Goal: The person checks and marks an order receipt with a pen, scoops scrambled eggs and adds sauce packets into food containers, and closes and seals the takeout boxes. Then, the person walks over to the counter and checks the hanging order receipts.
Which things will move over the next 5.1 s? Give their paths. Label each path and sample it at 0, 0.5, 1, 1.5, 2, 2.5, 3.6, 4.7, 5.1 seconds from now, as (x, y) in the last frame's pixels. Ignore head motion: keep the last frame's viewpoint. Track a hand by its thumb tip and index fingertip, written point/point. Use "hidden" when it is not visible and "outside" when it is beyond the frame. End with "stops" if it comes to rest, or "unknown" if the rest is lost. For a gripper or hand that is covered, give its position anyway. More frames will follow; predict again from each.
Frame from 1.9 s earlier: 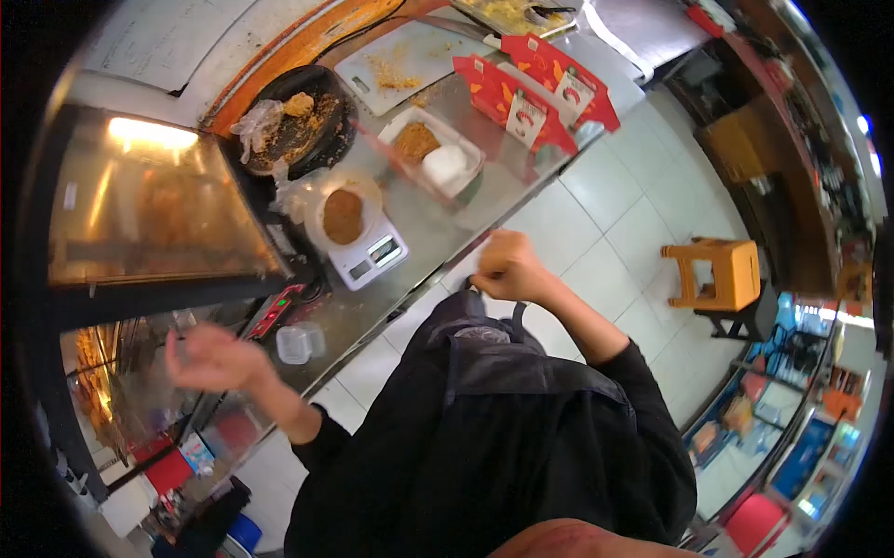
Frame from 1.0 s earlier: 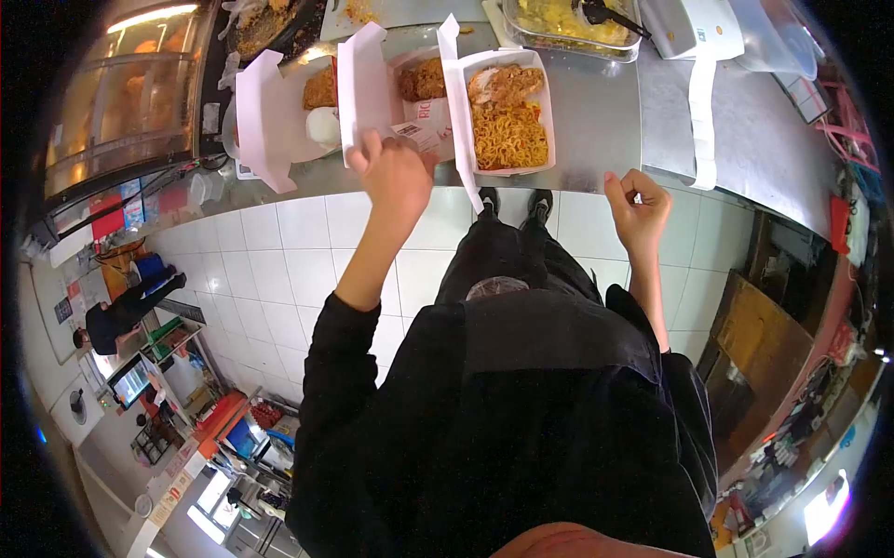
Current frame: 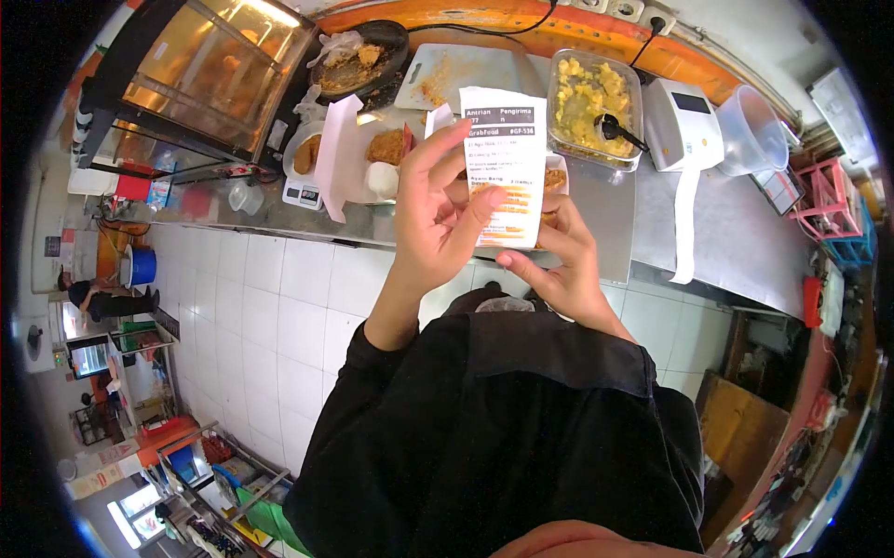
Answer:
order receipt with orange highlights: (504, 167) (488, 163) (462, 158) (319, 123) (391, 161) (438, 188) (773, 235) (791, 209) (860, 273)
takeout box with chicken and wrapped rice: (441, 120) (441, 120) (441, 120) (441, 120) (478, 201) (482, 207) (780, 262) (789, 248) (789, 248)
takeout box with noodles and chicken: (555, 184) (555, 184) (555, 184) (555, 184) (533, 203) (539, 220) (791, 284) stops
black pen: hidden hidden hidden hidden hidden hidden hidden (846, 301) (871, 306)
left hand: (497, 192)/(460, 121) (453, 139)/(473, 101) (438, 130)/(454, 101) (360, 126)/(357, 106) (449, 191)/(455, 187) (463, 197)/(465, 191) (781, 248)/(779, 247) (796, 213)/(791, 208) (859, 291)/(863, 278)
right hand: (501, 260)/(509, 227) (502, 231)/(493, 230) (465, 239)/(464, 221) (586, 182)/(584, 177) (568, 195)/(559, 194) (562, 210)/(557, 207) (802, 286)/(793, 276) (851, 295)/(852, 290) (870, 305)/(869, 301)

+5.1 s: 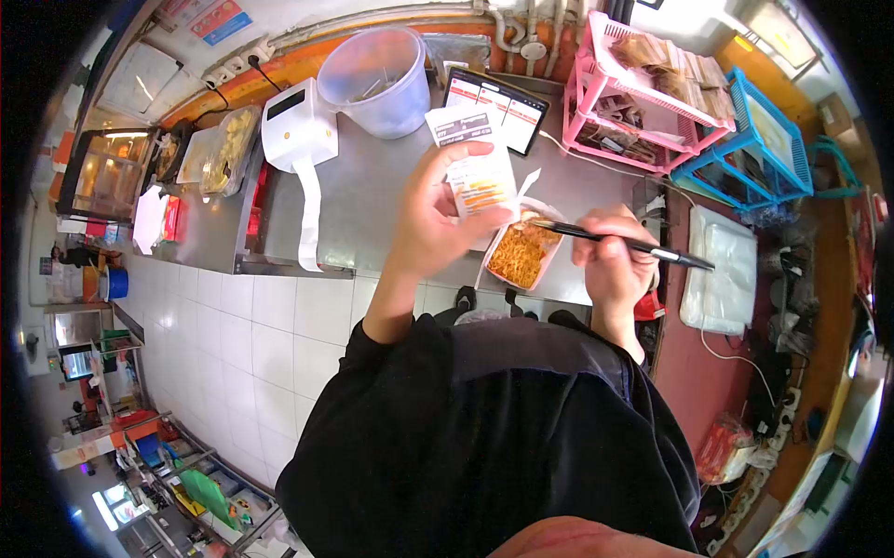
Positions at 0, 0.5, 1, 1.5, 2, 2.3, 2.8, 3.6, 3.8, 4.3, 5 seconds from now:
order receipt with orange highlights: (472, 160) (502, 203) (523, 225) (500, 214) (488, 189) (433, 217) (324, 416) (244, 531) (234, 548) outside outside
black pen: (624, 243) (587, 312) (619, 328) (744, 266) (757, 175) (757, 150) (446, 438) (230, 523) (219, 525) outside outside
left hand: (502, 208)/(493, 164) (524, 269)/(526, 204) (538, 289)/(545, 222) (514, 275)/(514, 201) (508, 232)/(499, 180) (458, 248)/(445, 209) (344, 417)/(330, 410) (239, 514)/(240, 525) (222, 528)/(230, 540) outside outside
right hand: (603, 241)/(589, 227) (527, 279)/(535, 262) (577, 280)/(584, 277) (738, 215)/(736, 206) (756, 133)/(760, 131) (735, 136)/(739, 141) (556, 181)/(559, 177) (243, 427)/(243, 418) (221, 525)/(218, 520) (200, 550)/(204, 552) outside

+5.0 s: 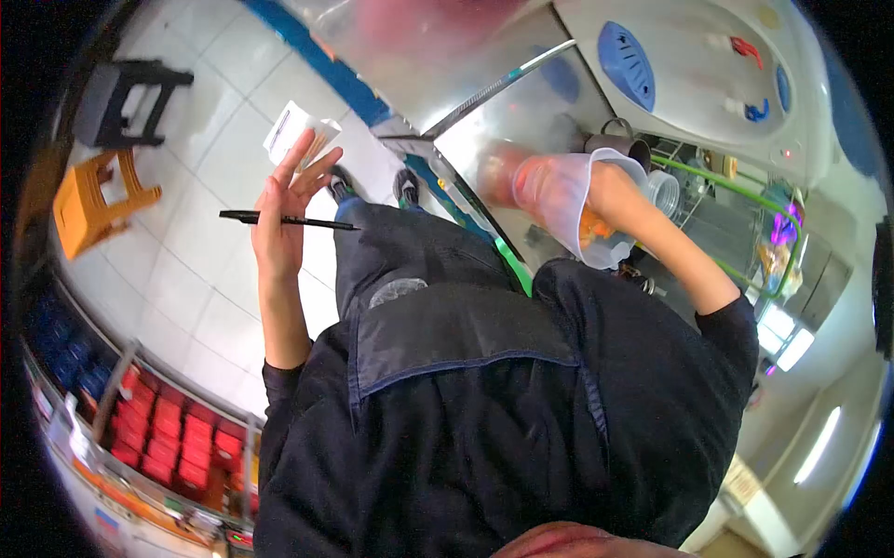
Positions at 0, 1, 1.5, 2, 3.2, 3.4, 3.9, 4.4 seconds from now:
order receipt with orange highlights: (300, 138) (292, 224) (292, 230) (275, 246) (260, 244) stops
black pen: (289, 220) (306, 292) (309, 294) (296, 306) (283, 300) stops
left hand: (265, 173)/(308, 134) (286, 261)/(303, 218) (287, 265)/(308, 226) (272, 280)/(290, 240) (259, 272)/(274, 233) stops
right hand: (575, 187)/(574, 179) (578, 210)/(574, 198) (579, 185)/(556, 199) (582, 184)/(561, 195) (809, 340)/(819, 361) (811, 339)/(818, 358) (583, 205)/(598, 200) (560, 213)/(583, 206)

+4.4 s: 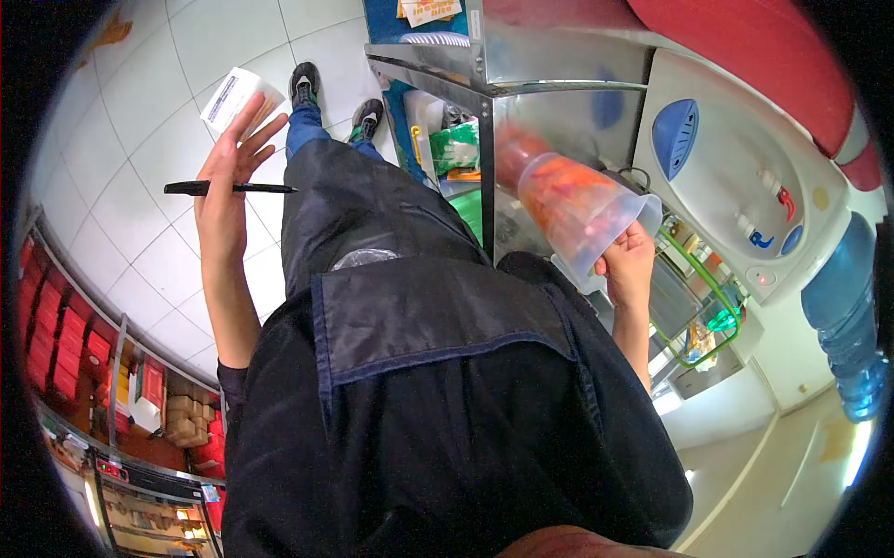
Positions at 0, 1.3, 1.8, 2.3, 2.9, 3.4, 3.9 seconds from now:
order receipt with orange highlights: (240, 102) (260, 94) (253, 90) (290, 83) (307, 90) (329, 88) (335, 95)
black pen: (230, 188) (249, 180) (243, 179) (271, 171) (287, 181) (306, 181) (310, 186)
orange sauce packet: hidden hidden hidden hidden hidden (626, 231) (663, 276)
left hand: (221, 134)/(257, 96) (243, 125)/(276, 94) (237, 120)/(273, 86) (273, 113)/(304, 78) (296, 123)/(319, 86) (325, 123)/(343, 86) (331, 130)/(348, 92)
right hand: (590, 230)/(614, 234) (606, 238)/(626, 251) (603, 240)/(622, 256) (633, 277)/(649, 278) (594, 246)/(601, 221) (594, 243)/(599, 224) (669, 289)/(665, 259)

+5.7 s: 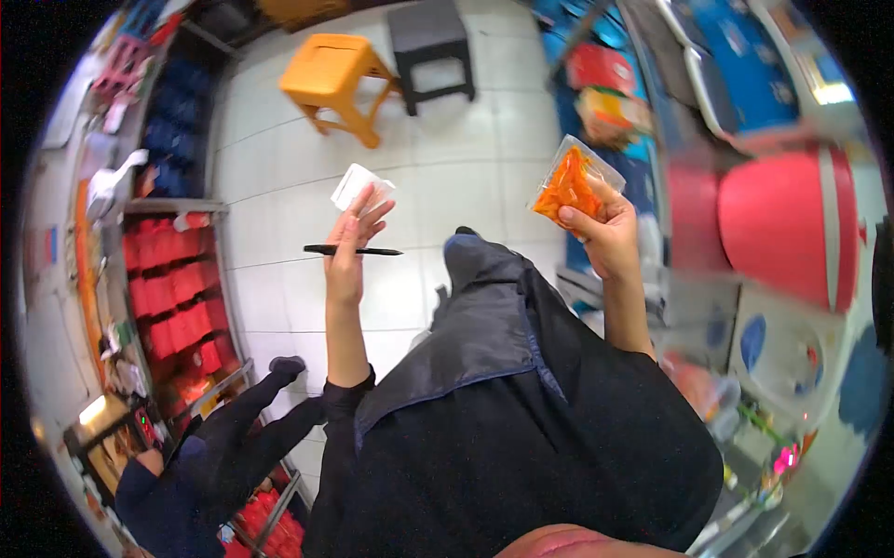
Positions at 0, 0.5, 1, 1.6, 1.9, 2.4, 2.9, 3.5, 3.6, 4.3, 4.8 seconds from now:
order receipt with orange highlights: (360, 190) (160, 182) (127, 179) (115, 75) (113, 67) (116, 57) stops
black pen: (352, 251) (161, 203) (125, 178) (109, 81) (108, 73) (112, 61) (121, 44) hidden hidden hidden hidden
orange sauce packet: (576, 186) (226, 86) (164, 90) (162, 47) stops
left hand: (350, 212)/(367, 187) (157, 189)/(170, 177) (129, 174)/(130, 178) (113, 79)/(115, 75) (113, 70)/(113, 68) (118, 58)/(117, 56) (112, 52)/(114, 52) (123, 42)/(116, 48) stops
right hand: (561, 215)/(570, 175) (204, 88)/(207, 89) (148, 88)/(149, 92) (165, 44)/(166, 35) (199, 45)/(206, 46) (162, 41)/(161, 42) (126, 45)/(126, 44) (120, 41)/(118, 41) stops

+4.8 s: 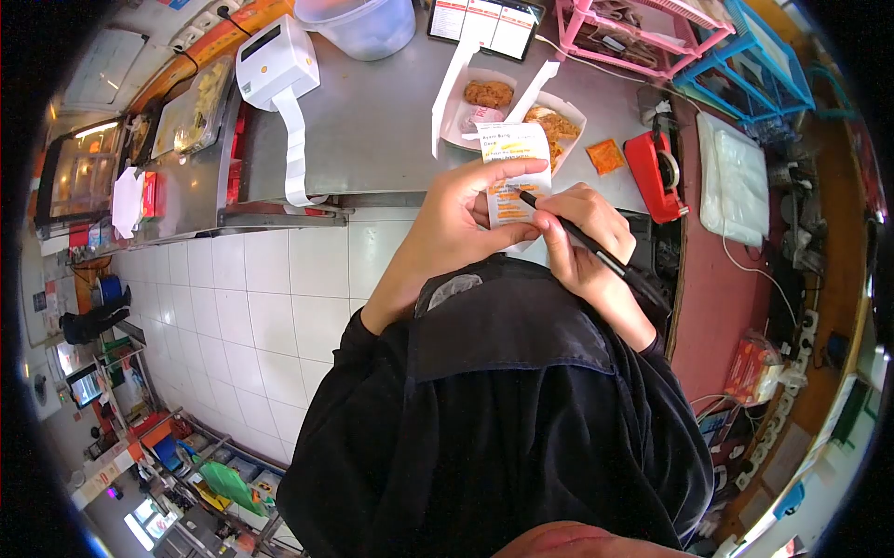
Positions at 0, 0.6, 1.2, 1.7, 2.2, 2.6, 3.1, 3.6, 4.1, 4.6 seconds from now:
order receipt with orange highlights: (517, 177) (521, 174) (519, 174) (316, 154) (289, 168) (207, 183) (135, 205) (140, 181) (166, 153) (166, 152)
black pen: (594, 251) (603, 254) (602, 260) (676, 233) (586, 129) (401, 102) (414, 92) stops
left hand: (536, 232)/(541, 165) (539, 226)/(543, 162) (537, 235)/(545, 163) (357, 175)/(315, 118) (325, 187)/(293, 139) (224, 194)/(196, 160) (141, 213)/(133, 194) (156, 183)/(144, 176) (187, 153)/(171, 148) (184, 151)/(171, 146)
right hand: (537, 214)/(547, 206) (548, 212)/(557, 206) (545, 217)/(553, 217) (642, 187)/(643, 191) (544, 104)/(542, 115) (403, 122)/(401, 105) (304, 102)/(303, 82) (201, 123)/(206, 120) (206, 123)/(210, 122) (192, 126)/(201, 120)

